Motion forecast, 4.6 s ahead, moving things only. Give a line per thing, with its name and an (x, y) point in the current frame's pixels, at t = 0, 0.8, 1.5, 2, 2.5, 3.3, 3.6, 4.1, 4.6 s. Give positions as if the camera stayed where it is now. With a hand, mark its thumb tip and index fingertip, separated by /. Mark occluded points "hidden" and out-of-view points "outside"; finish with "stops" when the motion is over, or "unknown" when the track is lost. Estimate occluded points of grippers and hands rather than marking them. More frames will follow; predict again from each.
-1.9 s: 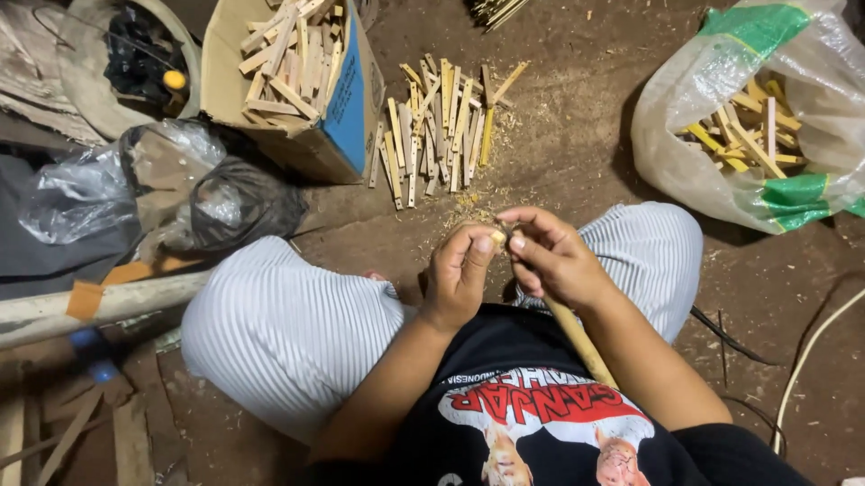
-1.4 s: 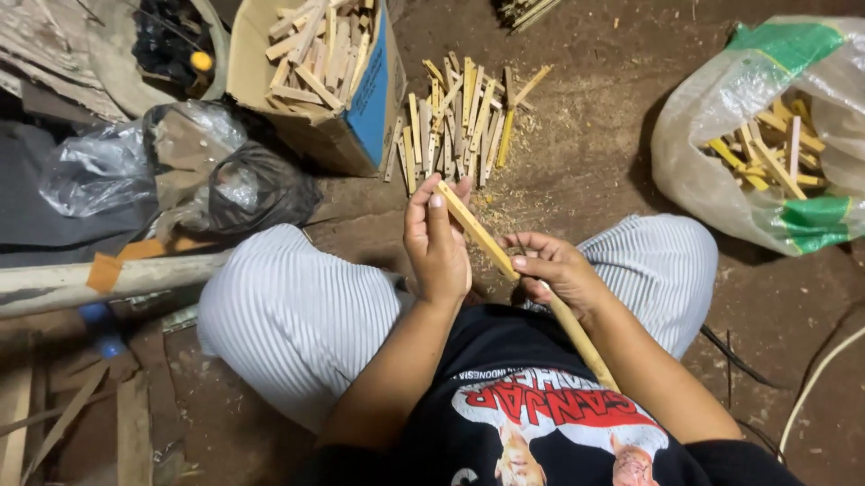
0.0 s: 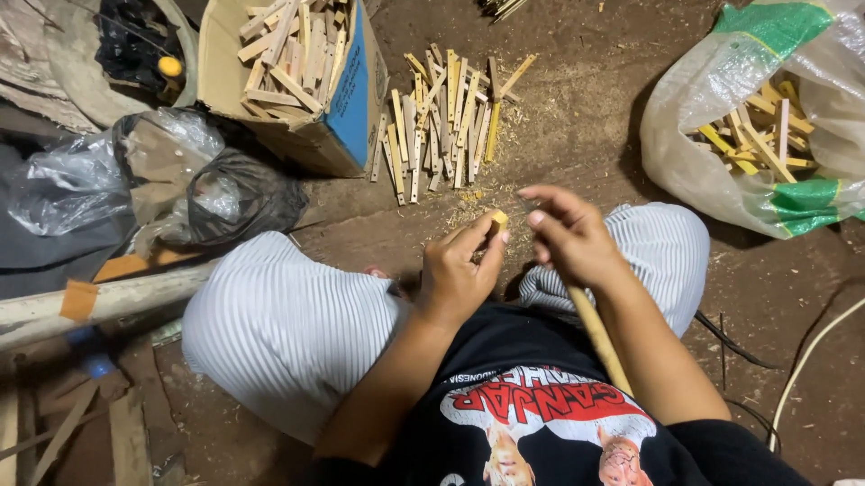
carving knife with long wooden handle: (582, 304) (566, 323) (567, 323) (573, 319) (580, 309) (571, 324) (572, 317) (576, 322) (585, 313)
yellow wooden stick: (492, 228) (491, 230) (497, 227) (497, 231) (503, 243) (493, 227) (494, 227) (503, 246) (483, 270)
left hand: (502, 233)/(500, 211) (496, 235)/(494, 232) (492, 232)/(498, 223) (499, 238)/(497, 234) (506, 249)/(506, 244) (490, 232)/(501, 239) (492, 237)/(498, 244) (488, 257)/(511, 263) (470, 225)/(490, 219)
right hand: (536, 217)/(525, 196) (517, 257)/(503, 225) (520, 256)/(506, 215) (536, 248)/(523, 210) (534, 223)/(522, 197) (519, 254)/(503, 225) (525, 245)/(510, 215) (530, 245)/(515, 217) (549, 234)/(535, 209)

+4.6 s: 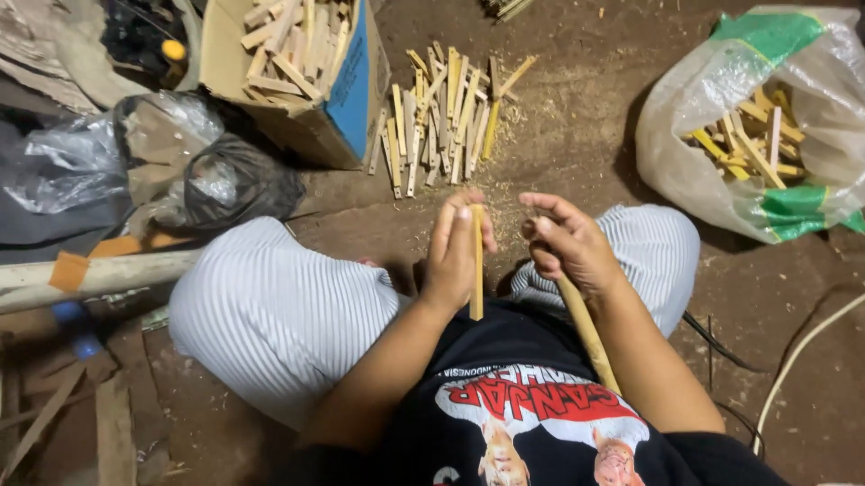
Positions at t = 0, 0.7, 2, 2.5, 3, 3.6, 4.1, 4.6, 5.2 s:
carving knife with long wooden handle: (574, 302) (588, 305) (622, 270) (595, 262) (555, 310) (567, 314) (558, 319) (563, 326) (556, 322)
yellow wooden stick: (476, 262) (488, 223) (777, 136) stops
pale brown wooden stick: hidden hidden (451, 157) (426, 85) (476, 223) (485, 237) (487, 237) (492, 229) (485, 231)
left hand: (463, 210)/(483, 205) (456, 180)/(459, 184) (470, 168)/(453, 163) (439, 71)/(437, 73) (482, 230)/(483, 212) (498, 241)/(490, 229) (497, 242)/(488, 231) (495, 235)/(494, 222) (489, 235)/(484, 233)
right hand: (541, 223)/(528, 200) (536, 256)/(541, 215) (609, 190)/(607, 172) (578, 199)/(561, 175) (501, 245)/(493, 202) (524, 233)/(506, 204) (514, 250)/(501, 217) (521, 258)/(510, 212) (513, 256)/(494, 223)

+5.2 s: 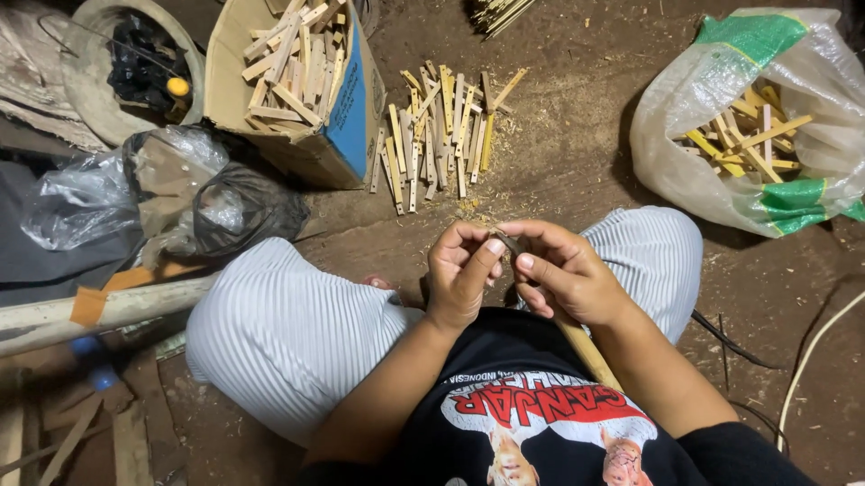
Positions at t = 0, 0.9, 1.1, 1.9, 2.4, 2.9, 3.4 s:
carving knife with long wooden handle: (568, 325) (570, 327) (571, 327) (572, 328) (577, 330) (601, 311) (604, 310)
pale brown wooden stick: (492, 239) (501, 237) (506, 237) (504, 237) (503, 245) (474, 287) (527, 245)
left hand: (496, 243)/(491, 241) (501, 239)/(505, 239) (502, 240)/(505, 239) (502, 238)/(507, 238) (504, 245)/(510, 246) (437, 227)/(471, 252) (503, 253)/(526, 226)
right hand: (521, 262)/(500, 231) (525, 262)/(509, 227) (527, 264)/(513, 228) (528, 264)/(514, 226) (538, 266)/(520, 226) (569, 230)/(556, 201) (554, 233)/(546, 215)

